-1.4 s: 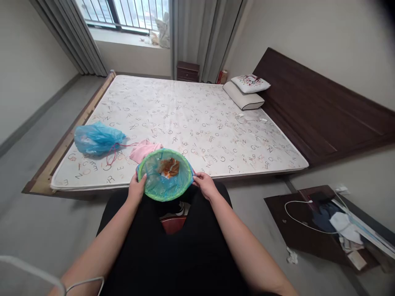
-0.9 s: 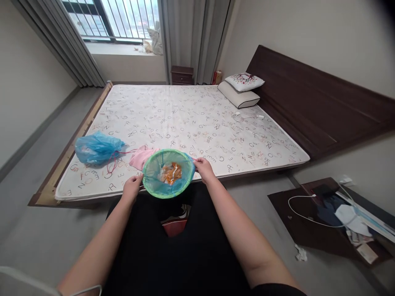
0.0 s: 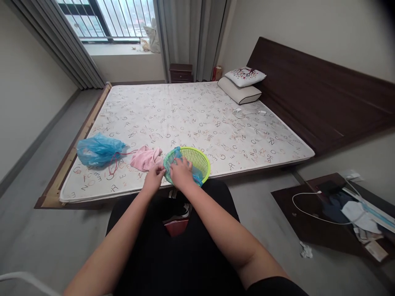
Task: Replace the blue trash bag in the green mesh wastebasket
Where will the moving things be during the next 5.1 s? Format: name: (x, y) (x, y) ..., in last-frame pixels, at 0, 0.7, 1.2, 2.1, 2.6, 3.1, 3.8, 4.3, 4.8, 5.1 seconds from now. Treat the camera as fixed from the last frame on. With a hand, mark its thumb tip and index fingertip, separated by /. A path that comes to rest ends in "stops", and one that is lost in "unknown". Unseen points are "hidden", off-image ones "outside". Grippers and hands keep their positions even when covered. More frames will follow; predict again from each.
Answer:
blue drawstring trash bag: (181, 169) (174, 171) (169, 177) (169, 166) (181, 176) (175, 174) (176, 179) (183, 175) (184, 177) (184, 182)
white and orange trash bundle: (174, 172) (182, 171) hidden hidden hidden hidden hidden hidden hidden hidden
left hand: (166, 171)/(163, 171) (142, 149)/(143, 150) (157, 151)/(156, 141) (138, 146)/(123, 129) unknown
right hand: (173, 168)/(172, 169) (198, 149)/(198, 149) (154, 178)/(156, 164) (174, 160)/(174, 157) (190, 144)/(186, 140) unknown

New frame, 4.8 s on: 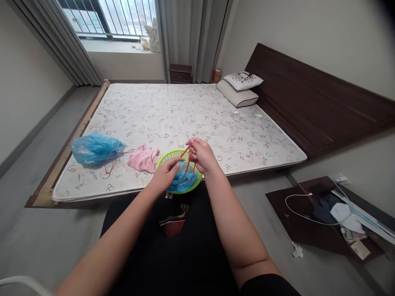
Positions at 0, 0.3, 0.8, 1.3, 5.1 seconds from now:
green mesh wastebasket: (179, 170) (179, 170) (179, 170) (179, 170) (172, 166)
blue drawstring trash bag: (183, 178) (183, 183) (175, 177) (174, 176) (91, 181)
left hand: (181, 166)/(185, 162) (191, 174)/(188, 179) (170, 159)/(172, 161) (170, 164)/(169, 167) (175, 185)/(165, 171)
right hand: (189, 137)/(189, 143) (184, 143)/(185, 148) (177, 176)/(180, 177) (177, 172)/(173, 169) unknown

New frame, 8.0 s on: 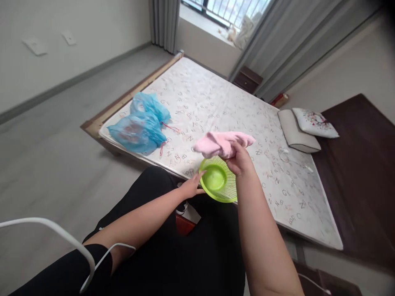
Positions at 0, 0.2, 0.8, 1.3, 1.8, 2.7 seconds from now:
green mesh wastebasket: (218, 179) (227, 172) stops
blue drawstring trash bag: (137, 134) (137, 134) (137, 134) (154, 146) (175, 161) (197, 203)
pink cloth: (222, 144) (201, 131) (187, 137) stops
left hand: (205, 193)/(206, 171) (198, 189)/(199, 169) (174, 160)/(178, 155) unknown
right hand: (227, 143)/(226, 138) (212, 145)/(221, 139) (252, 223)/(255, 214) (228, 202)/(231, 192) (195, 193)/(196, 180) (204, 227)/(206, 211)

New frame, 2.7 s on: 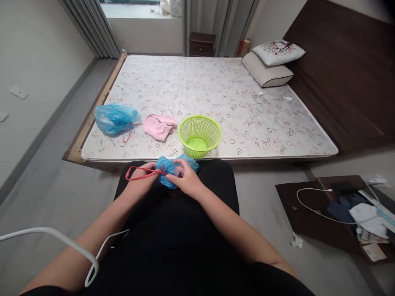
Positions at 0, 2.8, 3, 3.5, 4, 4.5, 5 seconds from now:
blue drawstring trash bag: (173, 170) (177, 174) (168, 172) (165, 175) (163, 175) (150, 173) (157, 163)
white and orange trash bundle: hidden hidden hidden hidden hidden (136, 152) (139, 100)
right hand: (166, 178)/(169, 169) (179, 167)/(184, 165) (176, 168)/(175, 167) (143, 199)/(143, 199) (185, 169)/(182, 162) (185, 170)/(180, 169) (185, 173)/(180, 173)

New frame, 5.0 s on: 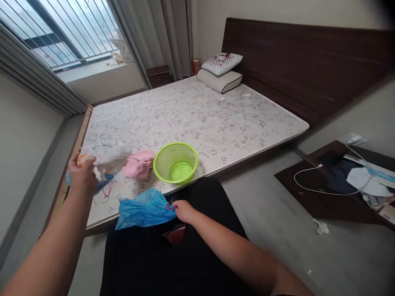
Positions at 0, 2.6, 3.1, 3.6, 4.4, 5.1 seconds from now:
blue drawstring trash bag: (145, 210) (150, 203) (136, 218) (136, 221) (153, 215) (147, 220)
white and orange trash bundle: (105, 156) (115, 147) stops
left hand: (99, 158)/(80, 154) (155, 204)/(155, 187) (103, 216)/(111, 206) (97, 214)/(128, 204) (133, 220)/(136, 208) (113, 221)/(120, 205)

